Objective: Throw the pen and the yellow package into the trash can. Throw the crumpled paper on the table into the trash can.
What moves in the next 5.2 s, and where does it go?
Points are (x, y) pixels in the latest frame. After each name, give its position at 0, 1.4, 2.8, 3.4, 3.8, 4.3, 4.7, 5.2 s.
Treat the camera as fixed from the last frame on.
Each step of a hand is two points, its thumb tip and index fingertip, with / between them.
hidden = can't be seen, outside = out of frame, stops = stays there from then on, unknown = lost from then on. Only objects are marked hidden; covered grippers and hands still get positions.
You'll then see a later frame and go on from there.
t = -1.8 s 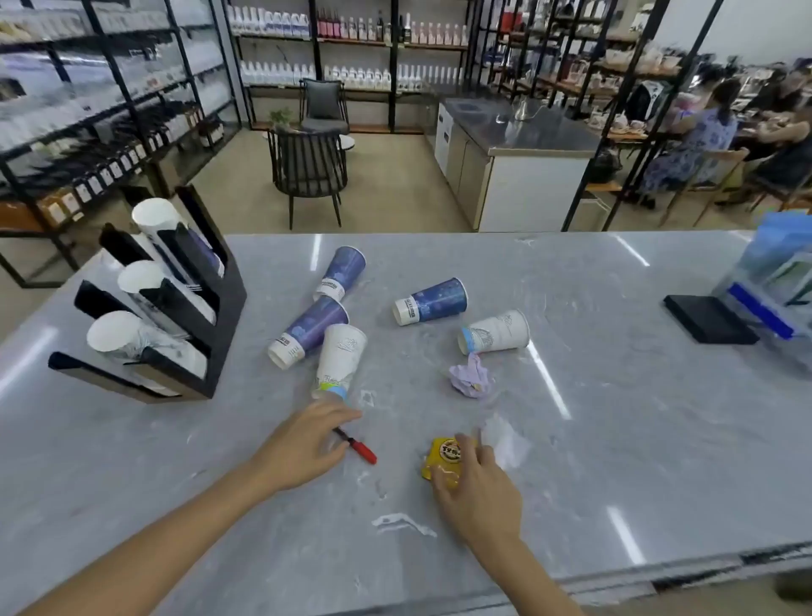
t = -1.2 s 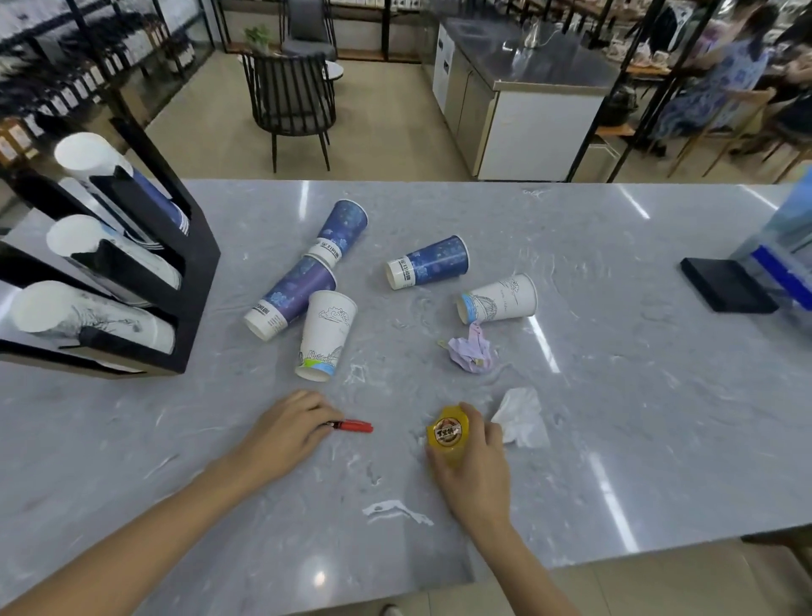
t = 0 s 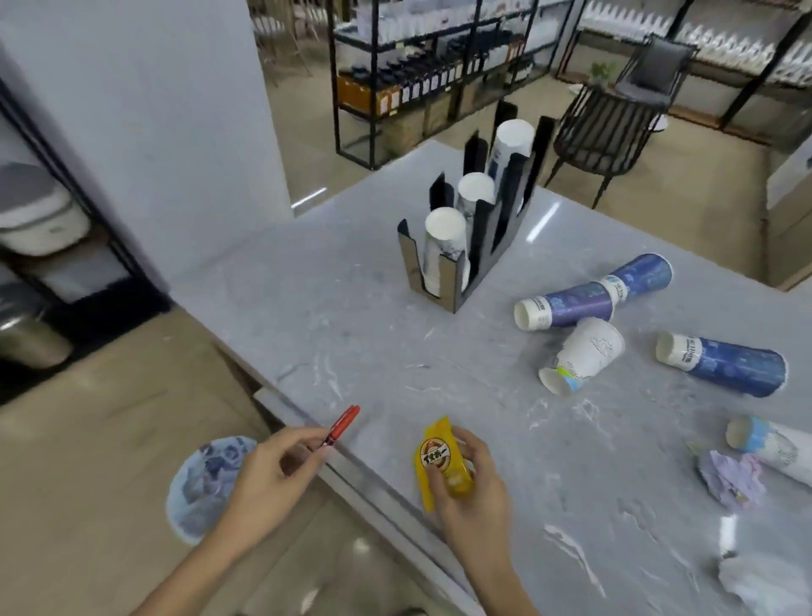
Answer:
red pen: (339, 428) (184, 516) (219, 492) stops
yellow package: (440, 461) (222, 489) (233, 484) stops
left hand: (325, 454)/(332, 440) (184, 529)/(183, 524) (139, 490)/(144, 474) (79, 487)/(89, 447) (149, 440)/(167, 396) (366, 437)/(382, 394) (544, 459)/(562, 422) (701, 488)/(738, 467)
right hand: (430, 471)/(448, 435) (216, 489)/(219, 483) (182, 466)/(191, 449) (152, 452)/(168, 424) (233, 428)/(247, 399) (450, 458)/(467, 429) (635, 519)/(664, 496) (746, 566)/(802, 560)

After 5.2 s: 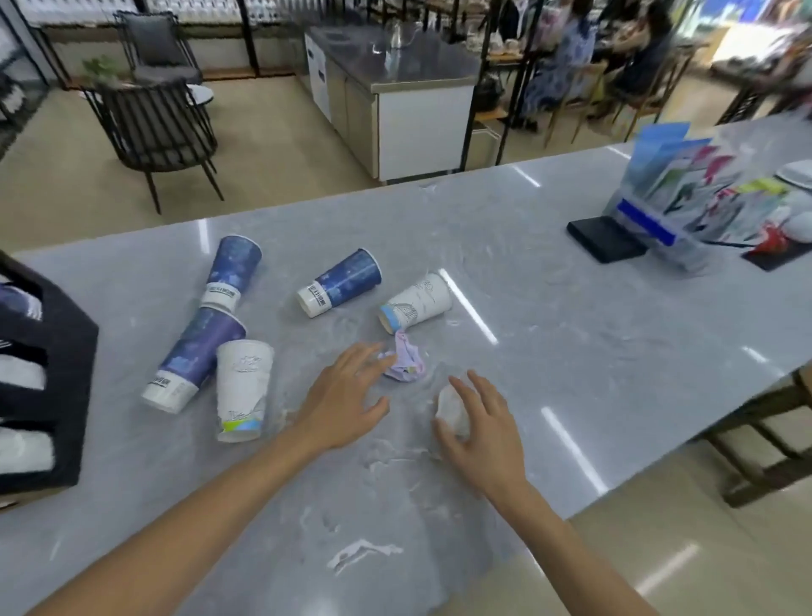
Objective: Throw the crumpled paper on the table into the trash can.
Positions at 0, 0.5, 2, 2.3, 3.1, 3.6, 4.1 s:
crumpled purple paper: (405, 359) (406, 365) outside outside outside outside outside
crumpled white tissue: (453, 408) (445, 408) outside outside outside outside outside
left hand: (386, 400)/(390, 360) (414, 385)/(418, 364) outside outside outside outside outside
right hand: (438, 420)/(453, 380) (428, 419)/(440, 394) outside/(329, 608) outside outside outside outside

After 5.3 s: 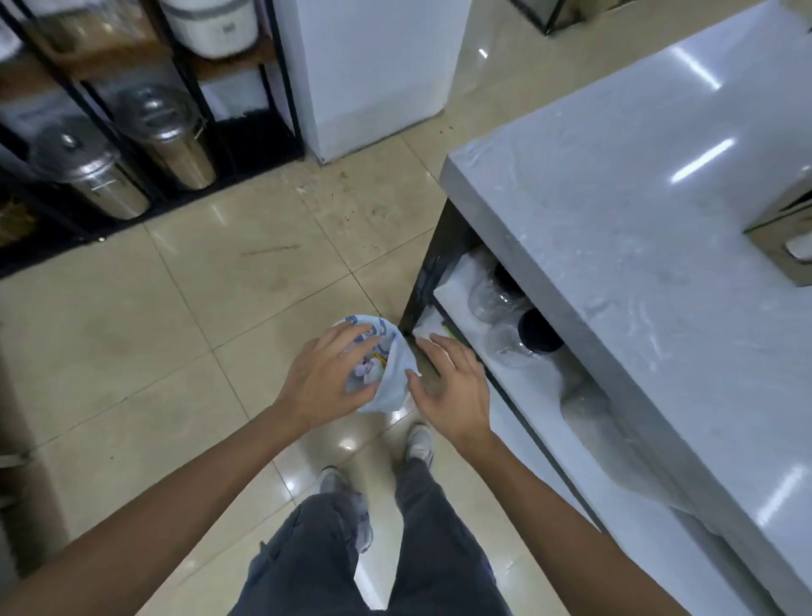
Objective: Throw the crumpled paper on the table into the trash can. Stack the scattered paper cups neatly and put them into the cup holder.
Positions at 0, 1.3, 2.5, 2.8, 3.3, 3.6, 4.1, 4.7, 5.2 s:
left hand: (374, 384)/(375, 345) outside outside outside outside outside outside outside outside
right hand: (411, 373)/(420, 345) outside outside outside outside outside outside outside outside

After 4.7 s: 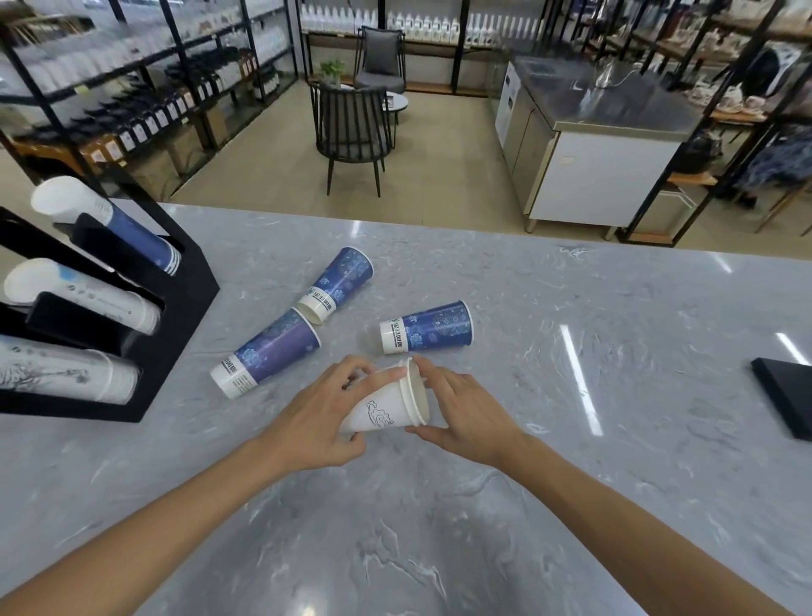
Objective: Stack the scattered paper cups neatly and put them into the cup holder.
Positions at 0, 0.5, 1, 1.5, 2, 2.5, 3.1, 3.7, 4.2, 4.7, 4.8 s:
white paper cup with green and blue band: (381, 403) (305, 392) (170, 420) (109, 448) (124, 446) (124, 444) (130, 439) (150, 429) (149, 440) stops
white paper cup with blue band: (395, 399) (318, 386) (187, 411) (119, 442) (129, 436) (124, 435) (123, 430) (139, 421) (135, 430) stops
left hand: (360, 436)/(399, 367) (306, 425)/(311, 356) (173, 461)/(147, 368) (109, 487)/(77, 399) (104, 482)/(86, 399) (88, 484)/(80, 394) (90, 466)/(86, 397) (108, 447)/(94, 390) (198, 353)/(177, 296) (281, 345)/(264, 300) (288, 353)/(272, 307)
right hand: (406, 425)/(419, 354) (340, 404)/(336, 346) (206, 436)/(209, 366) (123, 477)/(142, 408) (137, 472)/(165, 407) (134, 471)/(164, 411) (133, 468)/(162, 410) (157, 456)/(184, 409) (225, 403)/(238, 356) (336, 322)/(345, 293) (347, 309)/(350, 279)

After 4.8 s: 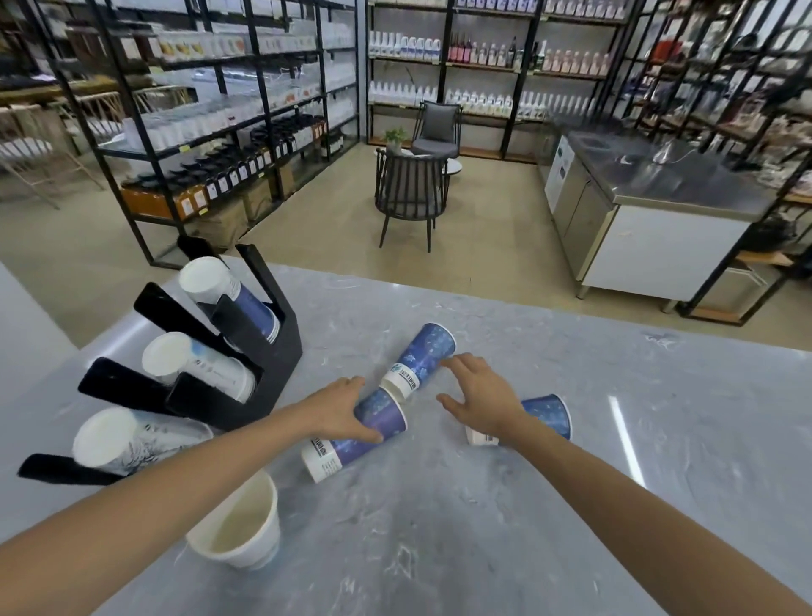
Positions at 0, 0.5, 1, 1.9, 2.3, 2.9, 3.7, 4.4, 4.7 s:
purple-blue paper cup: (355, 434) (352, 428) (362, 397) (414, 429) (451, 432) (422, 421) (438, 422) (450, 427) (454, 425)
blue patterned paper cup: (420, 359) (415, 364) (420, 365) (454, 434) (487, 432) (453, 422) (470, 424) (479, 429) (470, 424)
blue patterned paper cup: (527, 420) (527, 420) (527, 420) (527, 420) (518, 423) (512, 416) (481, 427) (484, 430) (478, 425)
left hand: (380, 440)/(360, 384) (377, 438)/(370, 400) (383, 415)/(380, 363) (418, 457)/(441, 399) (451, 464)/(478, 393) (421, 448)/(444, 387) (438, 447)/(460, 388) (445, 456)/(474, 389) (449, 453)/(467, 387)
right hand: (440, 396)/(442, 362) (451, 366)/(420, 332) (448, 378)/(428, 339) (444, 471)/(444, 390) (520, 454)/(521, 396) (547, 444)/(541, 397) (481, 453)/(472, 386) (469, 483)/(481, 406) (460, 465)/(470, 403)

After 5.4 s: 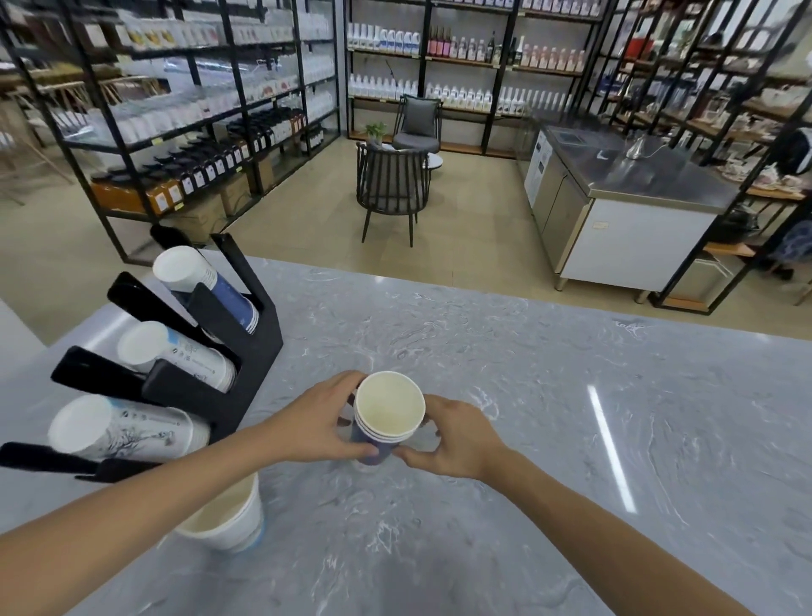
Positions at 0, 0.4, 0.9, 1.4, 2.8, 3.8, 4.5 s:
white paper cup with green and blue band: (227, 514) (227, 514) (227, 514) (228, 504) (204, 414) (146, 305) (140, 342)
white paper cup with blue band: (221, 507) (221, 507) (221, 507) (219, 493) (136, 402) hidden hidden
purple-blue paper cup: (382, 429) (357, 440) (351, 446) stops
blue patterned paper cup: (386, 420) (355, 433) (344, 437) (344, 439) (344, 439) hidden hidden
blue patterned paper cup: (388, 409) (356, 420) (348, 417) (361, 409) stops
left hand: (382, 449)/(381, 386) (349, 462)/(351, 391) (324, 453)/(324, 396) (208, 541)/(222, 441) (81, 474)/(124, 384) (128, 363)/(134, 290) (73, 314)/(88, 278)
right hand: (394, 447)/(402, 401) (369, 461)/(379, 412) (361, 460)/(373, 421) (310, 528)/(333, 494) (206, 496)/(251, 422) (101, 302)/(93, 265) (106, 334)/(95, 307)

